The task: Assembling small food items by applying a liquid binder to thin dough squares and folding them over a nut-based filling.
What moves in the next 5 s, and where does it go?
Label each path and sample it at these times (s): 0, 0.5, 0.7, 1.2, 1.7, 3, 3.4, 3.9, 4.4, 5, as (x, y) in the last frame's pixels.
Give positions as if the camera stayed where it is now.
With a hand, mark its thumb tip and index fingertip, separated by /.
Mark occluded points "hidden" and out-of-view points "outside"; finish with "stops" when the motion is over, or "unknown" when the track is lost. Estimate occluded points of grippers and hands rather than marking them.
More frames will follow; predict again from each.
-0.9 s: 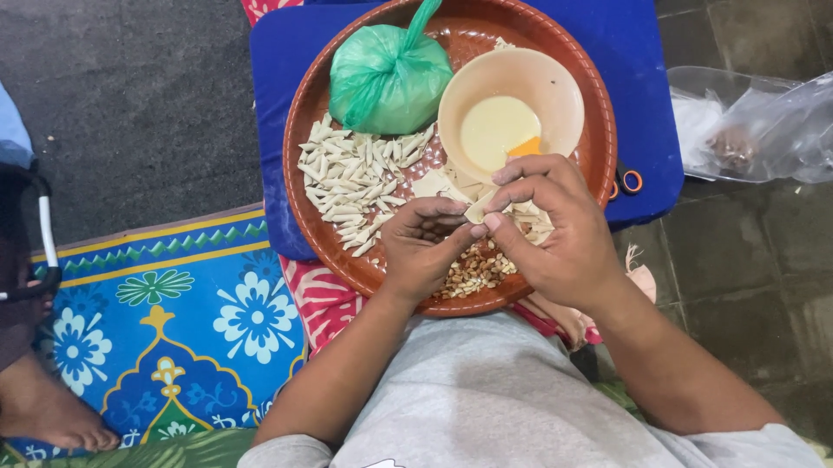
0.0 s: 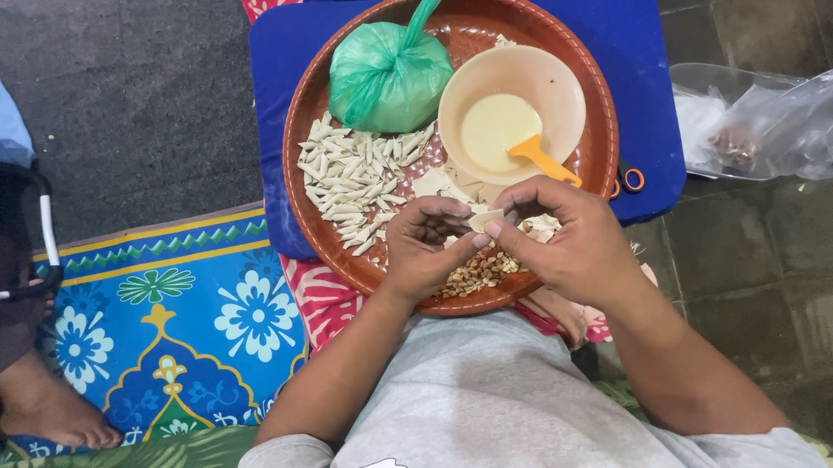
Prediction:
small pale dough wrapper: (485, 220) (478, 225) (477, 224) (473, 220) (472, 220) (471, 240) (480, 246) (494, 242) stops
left hand: (478, 241)/(462, 213) (483, 238)/(456, 211) (480, 236)/(451, 212) (474, 230)/(444, 211) (481, 230)/(444, 213) (487, 249)/(445, 229) (484, 242)/(455, 237) (489, 243)/(482, 246) stops
right hand: (494, 235)/(495, 217) (486, 235)/(484, 220) (487, 233)/(483, 219) (488, 233)/(482, 221) (491, 230)/(484, 224) (489, 234)/(473, 235) (494, 242)/(479, 235) (511, 232)/(490, 223) (525, 223)/(492, 218) (522, 225)/(495, 225)

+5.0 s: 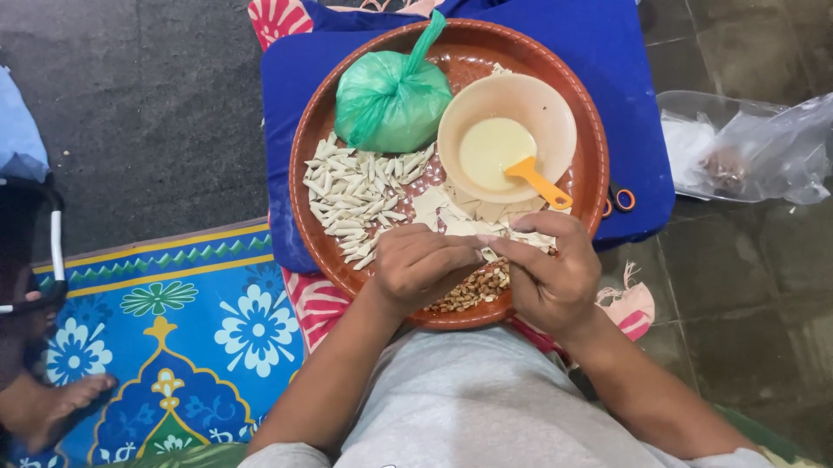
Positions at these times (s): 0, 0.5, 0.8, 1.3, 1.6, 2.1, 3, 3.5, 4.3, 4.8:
small pale dough wrapper: (488, 251) (485, 250) (482, 250) (484, 242) (468, 225) (450, 199) (460, 207) (451, 206) (335, 212) hidden
left hand: (483, 250)/(479, 256) (479, 249)/(473, 249) (475, 248)/(466, 244) (480, 246)/(468, 231) (466, 228)/(439, 199) (447, 201)/(429, 166) (453, 214)/(414, 154) (443, 215)/(403, 160) (327, 216)/(286, 197) (365, 236)/(349, 208)

